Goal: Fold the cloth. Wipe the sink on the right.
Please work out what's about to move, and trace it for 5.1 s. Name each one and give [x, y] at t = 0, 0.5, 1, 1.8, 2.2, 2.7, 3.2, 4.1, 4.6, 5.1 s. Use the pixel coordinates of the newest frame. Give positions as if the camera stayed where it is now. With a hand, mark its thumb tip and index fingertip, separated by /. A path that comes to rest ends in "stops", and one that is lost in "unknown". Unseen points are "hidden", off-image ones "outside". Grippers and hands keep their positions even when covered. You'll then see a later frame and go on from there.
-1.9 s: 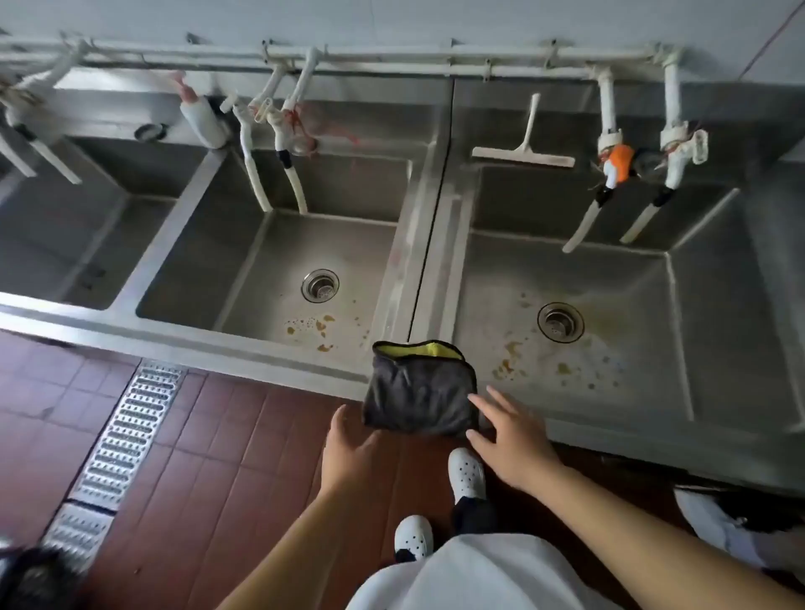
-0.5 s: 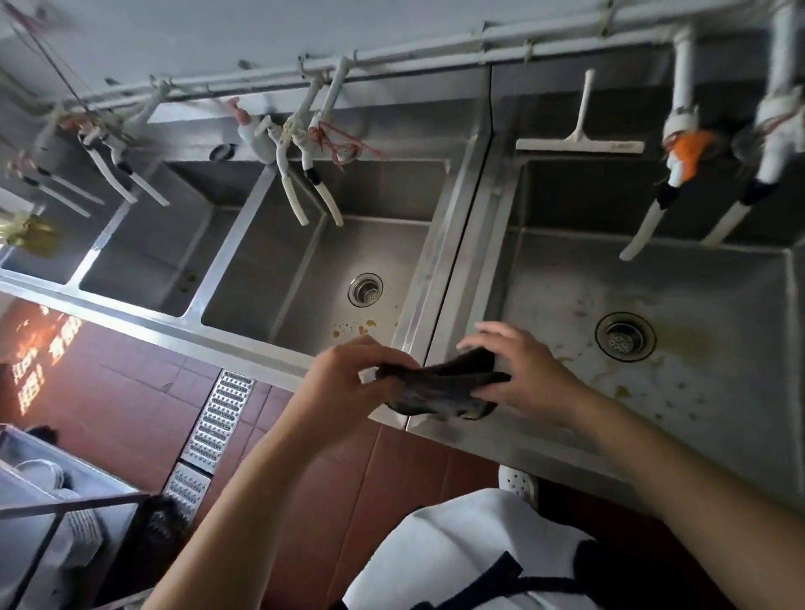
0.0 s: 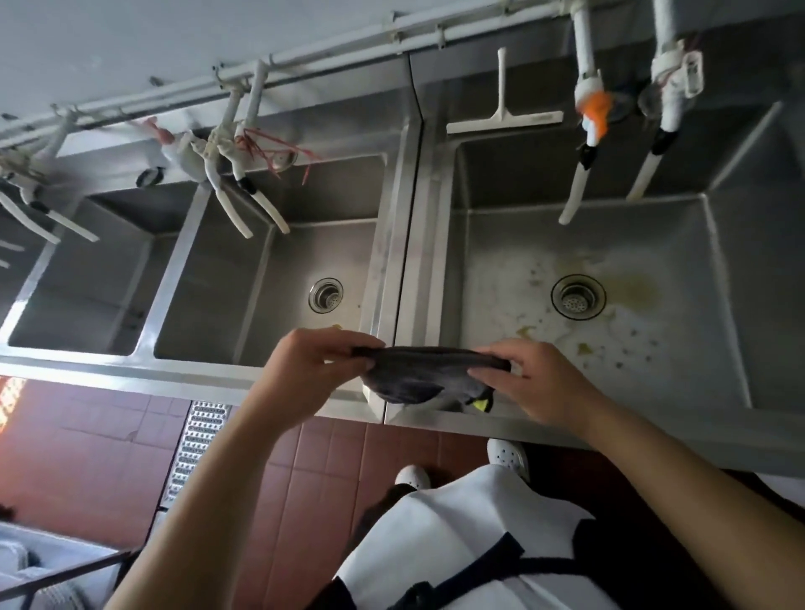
dark grey cloth with yellow lining: [430, 375] [372, 350] [323, 334] [371, 372] [375, 381] [383, 378] [370, 394] [436, 324] [546, 334] [527, 303]
left hand: [369, 362]/[385, 341] [323, 343]/[325, 328] [281, 338]/[282, 320] [339, 341]/[348, 331] [337, 408]/[349, 403] [383, 389]/[379, 346] [359, 385]/[371, 363] [407, 374]/[435, 362] [433, 324]/[408, 287] [443, 214]/[424, 188]
right hand: [473, 370]/[463, 370] [419, 333]/[405, 331] [387, 344]/[371, 324] [420, 358]/[423, 343] [410, 422]/[423, 397] [373, 410]/[393, 360] [389, 422]/[413, 404] [460, 320]/[450, 324] [548, 321]/[544, 315] [531, 304]/[527, 296]

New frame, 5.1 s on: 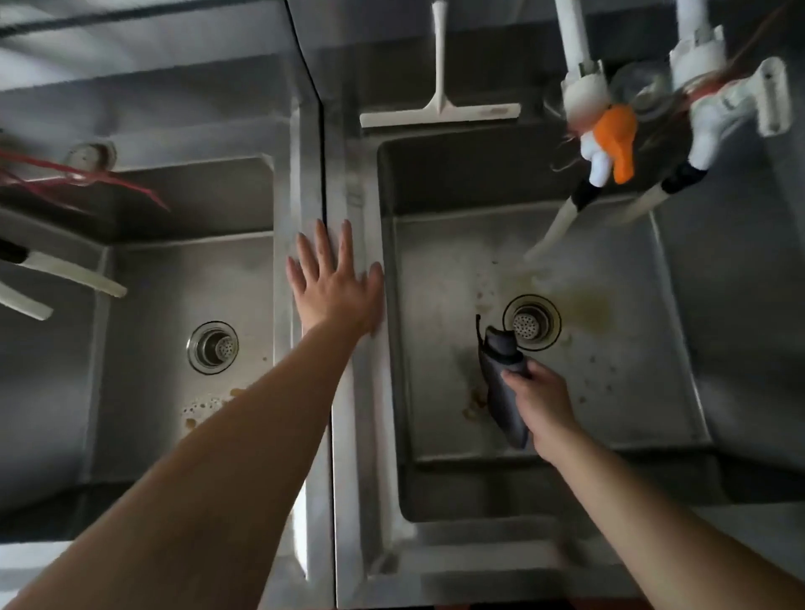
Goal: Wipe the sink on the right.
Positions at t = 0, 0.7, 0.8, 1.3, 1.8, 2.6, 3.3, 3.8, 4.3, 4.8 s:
dark grey cloth with yellow lining: [502, 381] [433, 246] [435, 245] [433, 292] [435, 293] [486, 255] [440, 235] [438, 347] [454, 411] [485, 418]
right hand: [503, 374]/[498, 365] [424, 273]/[428, 243] [418, 269]/[422, 241] [413, 328]/[416, 294] [412, 312]/[420, 287] [457, 280]/[473, 255] [418, 246]/[426, 225] [425, 388]/[417, 357] [462, 444]/[440, 431] [503, 452]/[477, 442]

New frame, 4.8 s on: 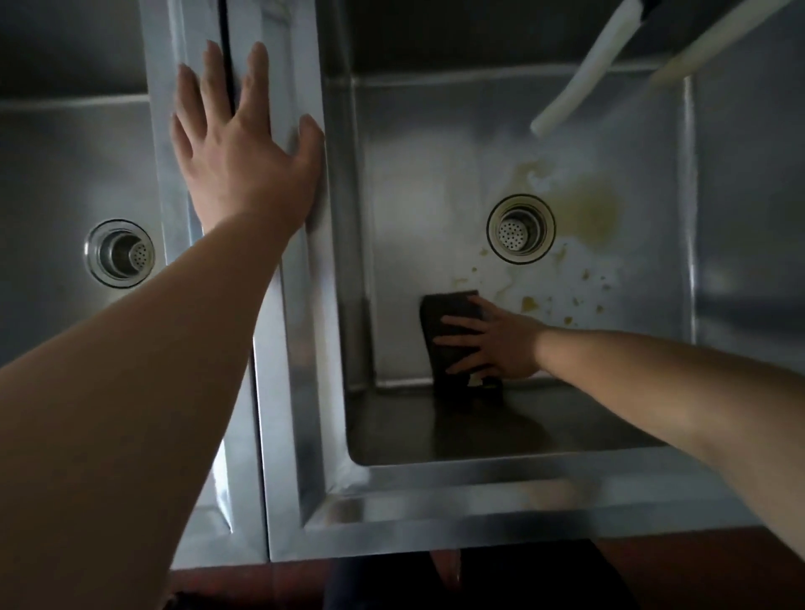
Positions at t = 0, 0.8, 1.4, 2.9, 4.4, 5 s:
dark grey cloth with yellow lining: [458, 340] [496, 362] [468, 334] [473, 329] [476, 175] [446, 321]
left hand: [308, 121]/[254, 45] [481, 407]/[489, 361] [478, 381]/[501, 351] [486, 367]/[500, 324] [514, 213]/[502, 163] [441, 367]/[464, 338]
right hand: [475, 376]/[447, 366] [611, 408]/[613, 373] [615, 379]/[626, 386] [623, 384]/[644, 368] stops

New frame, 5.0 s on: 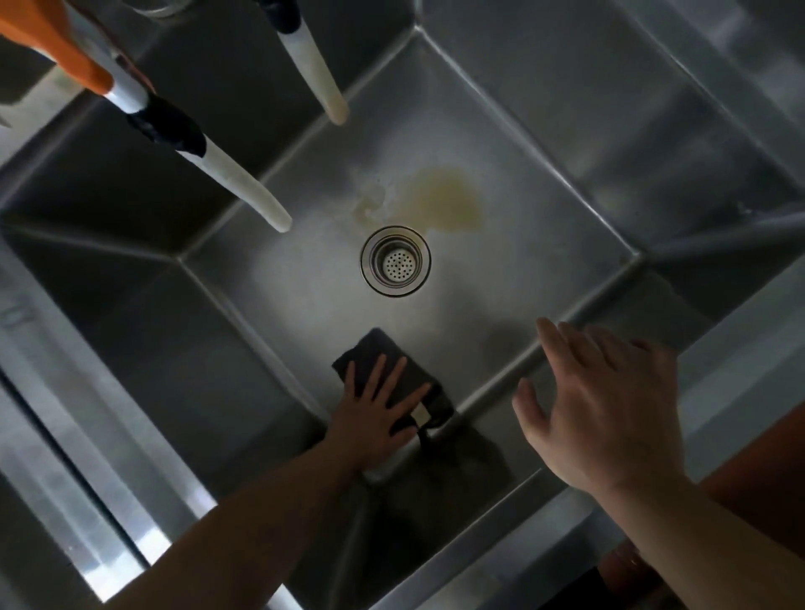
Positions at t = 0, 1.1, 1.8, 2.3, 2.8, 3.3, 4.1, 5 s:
dark grey cloth with yellow lining: [392, 382] [327, 351] [328, 342] [262, 225] [389, 139] [311, 213] [450, 211] [427, 197]
left hand: [415, 429]/[420, 384] [370, 370]/[365, 331] [364, 317]/[316, 323] [294, 179]/[246, 197] [428, 144]/[404, 115] [348, 207]/[316, 187] [480, 234]/[473, 196] [458, 212]/[435, 178]
right hand: [526, 386]/[555, 339] [503, 419]/[492, 342] [515, 225]/[506, 185] [515, 226]/[506, 185] [516, 228]/[507, 184] [511, 227]/[503, 185] [518, 228]/[498, 197] [557, 45]/outside

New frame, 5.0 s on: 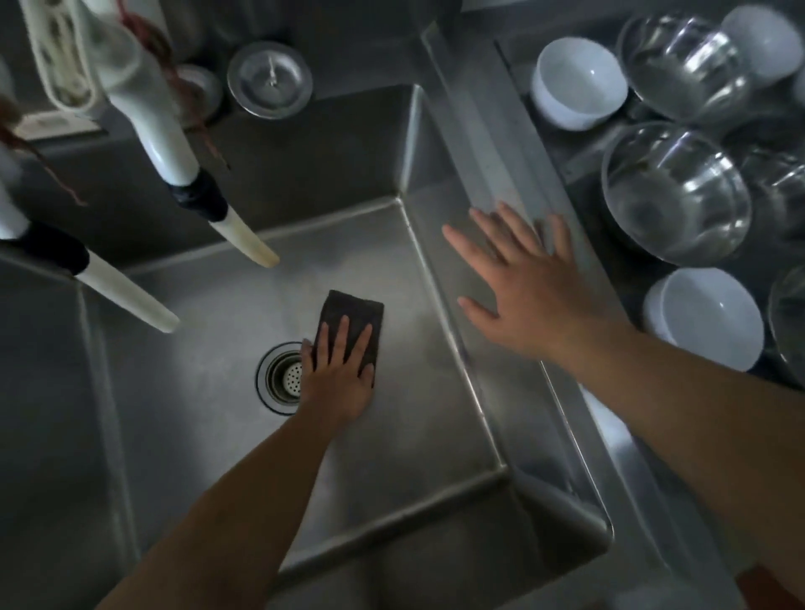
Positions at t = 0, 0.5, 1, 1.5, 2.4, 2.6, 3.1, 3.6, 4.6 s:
dark grey cloth with yellow lining: [348, 333] [351, 239] [390, 242] [427, 361] [411, 469] [364, 483] [365, 486] [295, 530] hidden
left hand: [369, 358]/[362, 320] [383, 250]/[363, 220] [421, 266]/[408, 231] [447, 401]/[456, 358] [385, 508]/[444, 486] [336, 528]/[394, 506] [350, 515]/[397, 489] [254, 565]/[323, 456] unknown
right hand: [461, 294]/[453, 221] [460, 276]/[467, 209] [464, 277]/[465, 211] [464, 282]/[467, 211] [501, 540]/[547, 480] [500, 539]/[542, 483] [499, 537]/[542, 486] [535, 560]/[593, 475] unknown

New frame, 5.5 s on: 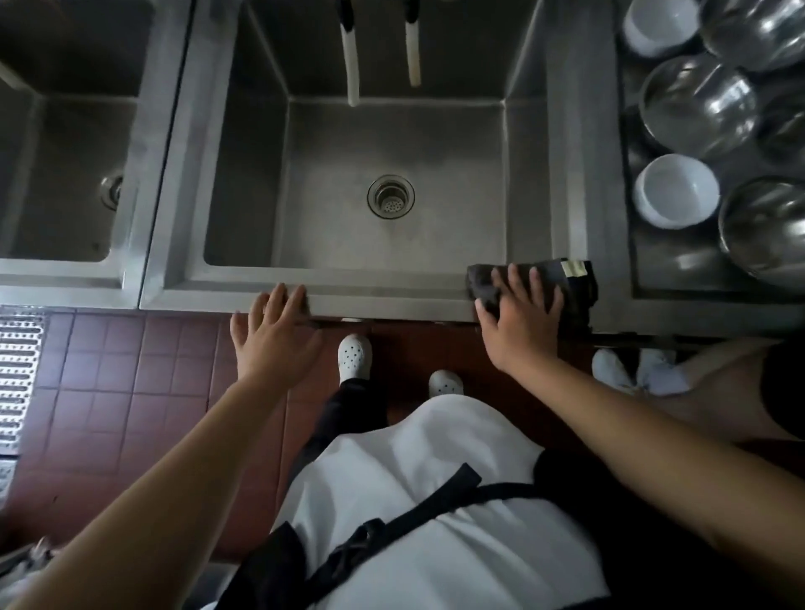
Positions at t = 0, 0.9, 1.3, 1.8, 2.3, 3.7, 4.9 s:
dark grey cloth with yellow lining: [531, 289] [231, 254] [367, 265] [510, 258] [501, 103] [511, 241] [510, 260]
left hand: [321, 330]/[297, 286] [167, 285]/[166, 253] [273, 258]/[278, 253] [365, 267]/[363, 282] [368, 251]/[356, 251] [366, 251]/[364, 267] [364, 258]/[367, 254]
right hand: [478, 300]/[495, 270] [216, 248]/[246, 259] [350, 254]/[390, 270] [477, 238]/[495, 253] [492, 122]/[512, 115] [509, 271]/[507, 265] [478, 262]/[499, 272]

